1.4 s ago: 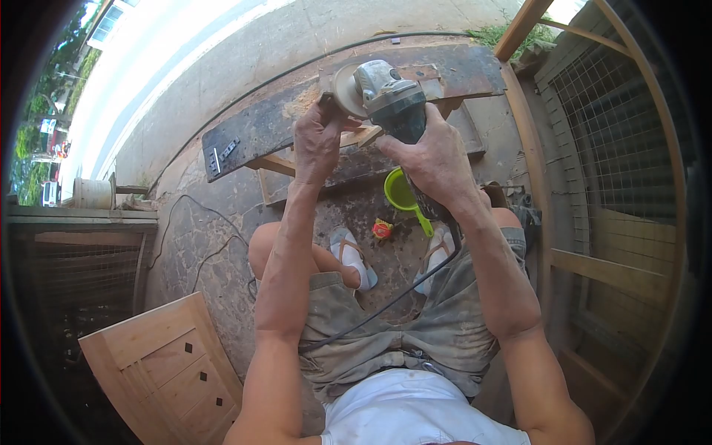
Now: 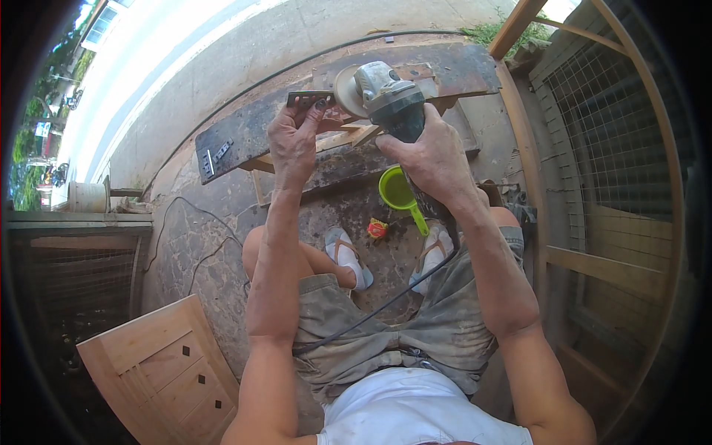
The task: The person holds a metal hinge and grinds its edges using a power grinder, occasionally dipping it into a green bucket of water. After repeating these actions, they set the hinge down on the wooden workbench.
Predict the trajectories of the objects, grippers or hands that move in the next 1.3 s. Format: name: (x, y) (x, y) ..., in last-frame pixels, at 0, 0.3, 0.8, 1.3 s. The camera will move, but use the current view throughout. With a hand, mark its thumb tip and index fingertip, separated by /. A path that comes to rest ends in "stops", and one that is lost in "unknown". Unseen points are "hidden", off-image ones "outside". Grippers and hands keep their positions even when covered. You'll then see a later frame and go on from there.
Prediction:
left hand: (320, 103)/(321, 95) (327, 105)/(330, 96) (331, 105)/(333, 97) (336, 105)/(338, 96)

